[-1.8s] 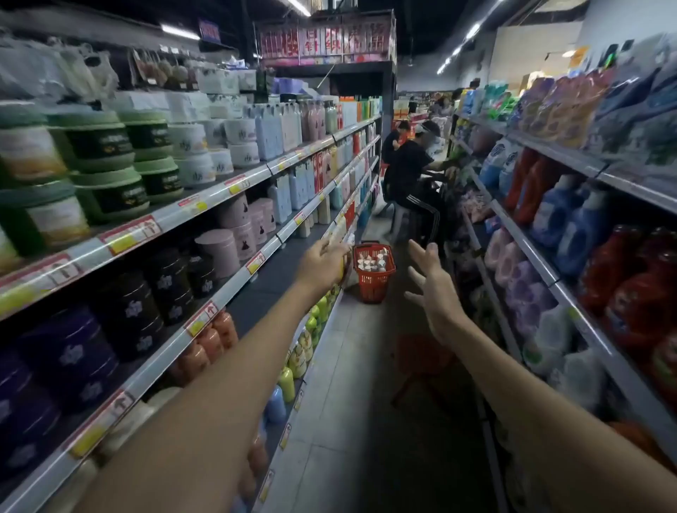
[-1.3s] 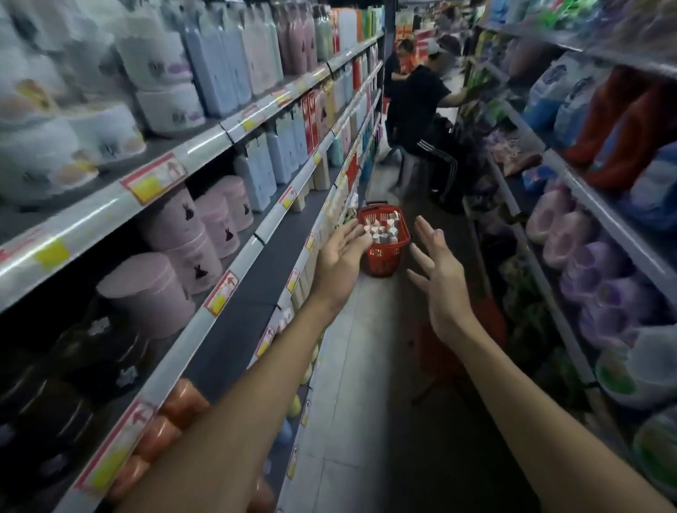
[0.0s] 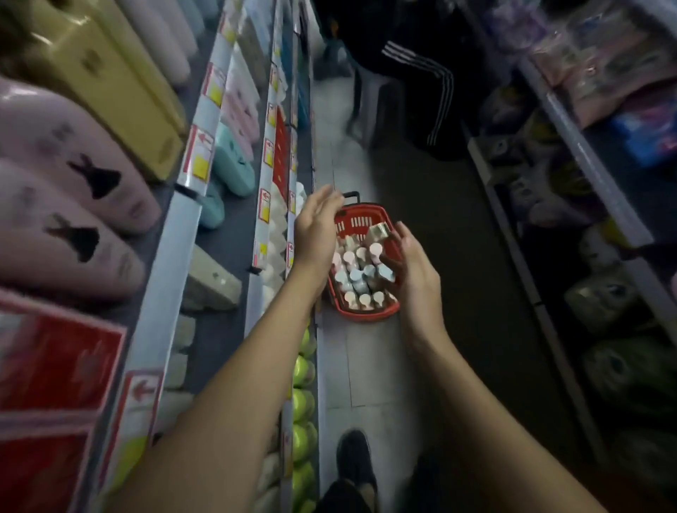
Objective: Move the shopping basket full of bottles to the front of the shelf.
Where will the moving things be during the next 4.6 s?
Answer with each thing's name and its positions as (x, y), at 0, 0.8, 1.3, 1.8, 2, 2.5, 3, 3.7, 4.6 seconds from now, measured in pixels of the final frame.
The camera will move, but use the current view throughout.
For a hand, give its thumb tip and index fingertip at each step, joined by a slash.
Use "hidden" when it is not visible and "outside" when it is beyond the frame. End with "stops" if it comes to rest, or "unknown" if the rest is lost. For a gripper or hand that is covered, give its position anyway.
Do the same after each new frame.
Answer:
red shopping basket: (364, 262) (364, 262) (367, 269) (390, 262) (396, 259) (398, 262) (403, 276) (447, 305) (458, 339)
left hand: (341, 199)/(333, 189) (352, 202)/(348, 194) (342, 213)/(340, 209) (340, 228)/(331, 227) (343, 232)/(334, 233) (346, 232)/(337, 234) (352, 237)/(345, 240) (403, 228)/(397, 227) (540, 256)/(536, 250)
right hand: (401, 238)/(395, 224) (386, 242)/(395, 241) (382, 306)/(397, 309) (435, 277)/(452, 273) (441, 268)/(460, 263) (451, 266)/(461, 264) (457, 288)/(467, 291) (508, 339)/(522, 346) (435, 411)/(444, 426)

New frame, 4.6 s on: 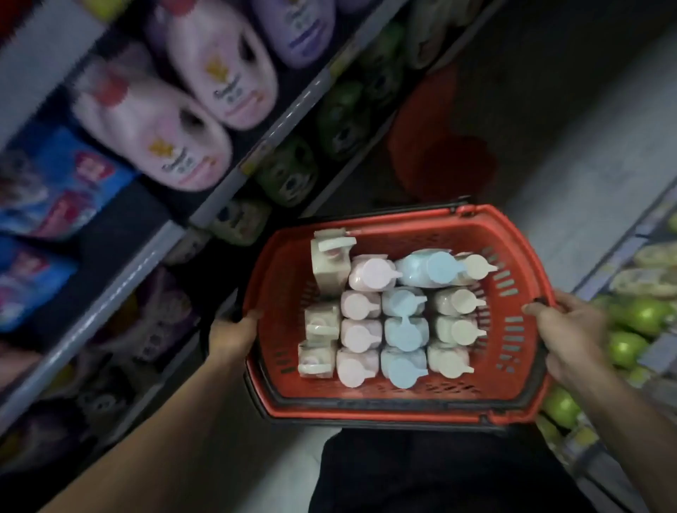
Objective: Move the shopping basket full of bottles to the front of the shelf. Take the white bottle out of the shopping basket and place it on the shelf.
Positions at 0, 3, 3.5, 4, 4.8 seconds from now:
red shopping basket: (398, 317) hidden hidden (592, 196) (592, 196)

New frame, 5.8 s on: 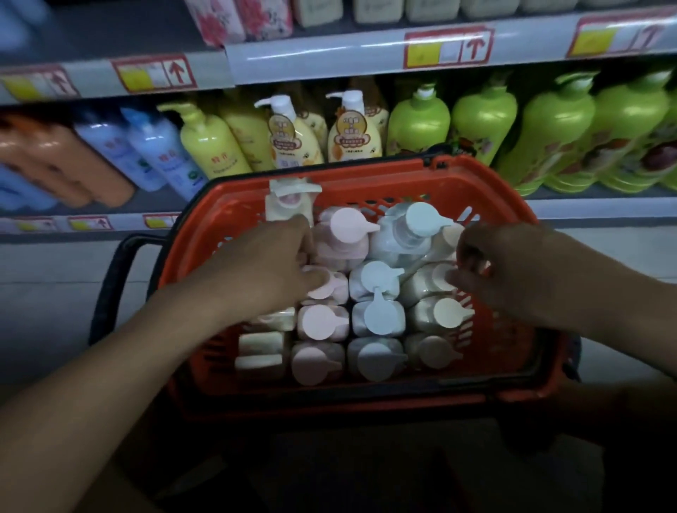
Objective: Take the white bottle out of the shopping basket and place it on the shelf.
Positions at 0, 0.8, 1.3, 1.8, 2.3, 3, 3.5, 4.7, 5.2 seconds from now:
bluish-white pump bottle: (404, 233) (394, 235) (400, 172) (401, 124) (327, 81) hidden hidden hidden outside
left hand: (329, 272)/(308, 255) (352, 263)/(343, 223) (389, 252)/(367, 175) (424, 193)/(383, 158) (319, 114)/(323, 78) unknown
right hand: (445, 277)/(464, 271) (412, 247)/(401, 208) (384, 97)/(423, 77) (333, 59)/(412, 58) (379, 125)/(392, 67) unknown

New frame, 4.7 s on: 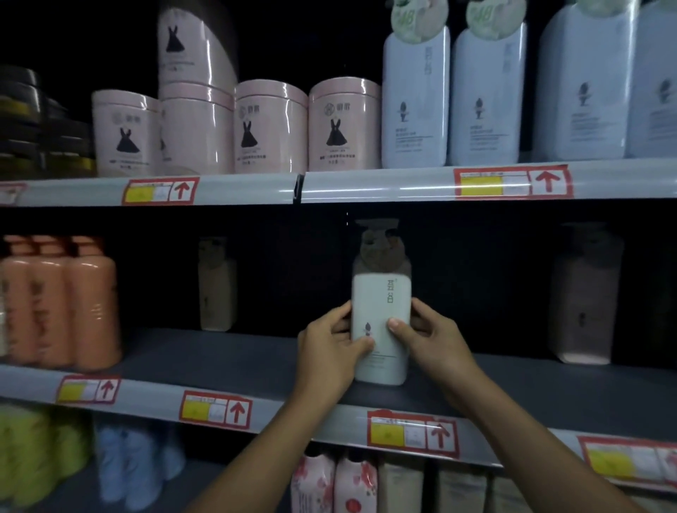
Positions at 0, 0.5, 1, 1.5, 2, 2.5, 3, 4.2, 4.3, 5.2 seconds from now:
bluish-white pump bottle: outside outside outside outside outside outside outside outside outside (406, 316)
left hand: (372, 344)/(351, 301) (379, 350)/(363, 329) (378, 321)/(348, 296) outside outside outside outside outside outside (396, 356)/(372, 300)
right hand: (391, 321)/(391, 299) (383, 341)/(401, 335) (394, 306)/(421, 286) outside outside outside outside outside outside (412, 352)/(435, 299)

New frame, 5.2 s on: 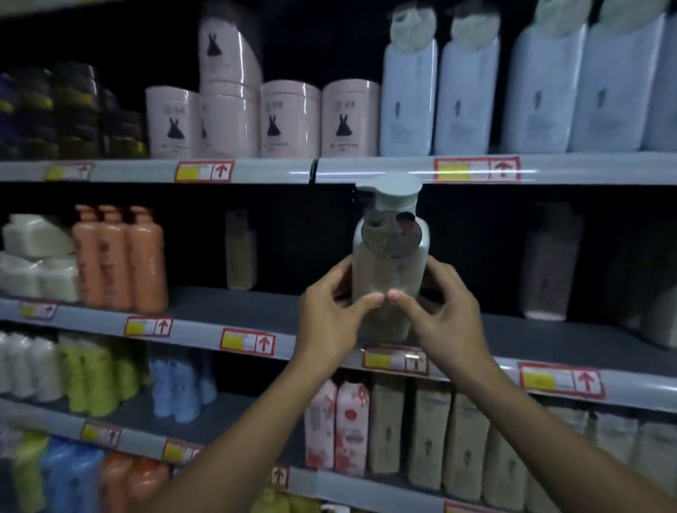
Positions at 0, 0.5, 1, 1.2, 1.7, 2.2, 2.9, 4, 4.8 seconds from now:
bluish-white pump bottle: (388, 264) (378, 274) stops
left hand: (382, 294)/(366, 255) (375, 281)/(366, 260) (372, 301)/(355, 266) (373, 297)/(350, 264) (373, 377)/(354, 346) outside outside outside outside/(423, 464)
right hand: (392, 290)/(409, 253) (384, 275)/(398, 253) (377, 299)/(397, 282) (378, 296)/(402, 279) (371, 392)/(374, 383) outside outside outside outside/(479, 481)

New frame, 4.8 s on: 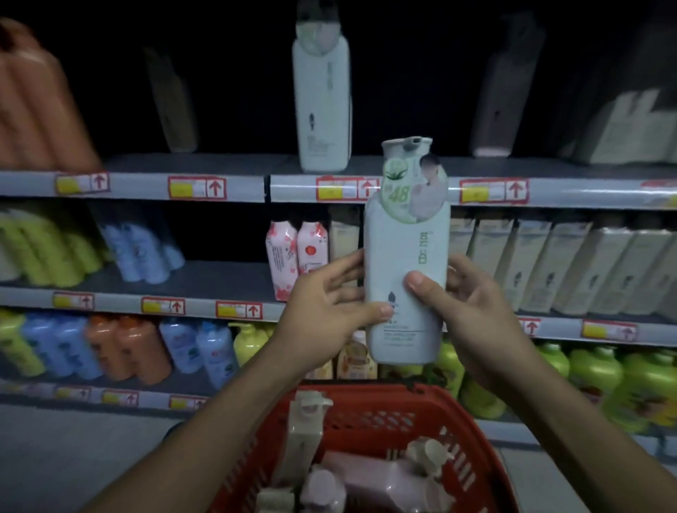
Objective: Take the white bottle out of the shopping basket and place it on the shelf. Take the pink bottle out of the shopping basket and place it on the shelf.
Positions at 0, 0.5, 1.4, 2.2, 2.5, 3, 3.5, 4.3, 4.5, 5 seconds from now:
bluish-white pump bottle: (406, 259) (425, 85) (404, 86) (390, 80) (389, 83) (392, 82) (393, 88) hidden hidden hidden
left hand: (386, 312)/(367, 249) (399, 161)/(383, 101) (380, 118)/(385, 89) (394, 145)/(397, 138) (391, 147)/(397, 140) (398, 138)/(400, 130) (402, 194)/(418, 191) (355, 457)/(363, 446) (354, 484)/(366, 473) (347, 497)/(355, 467)
right hand: (413, 277)/(413, 255) (431, 120)/(440, 82) (400, 132)/(425, 107) (405, 143)/(398, 145) (408, 148)/(390, 150) (412, 139)/(403, 128) (412, 197)/(396, 187) (394, 490)/(391, 463) outside/(366, 505) (367, 487)/(389, 481)

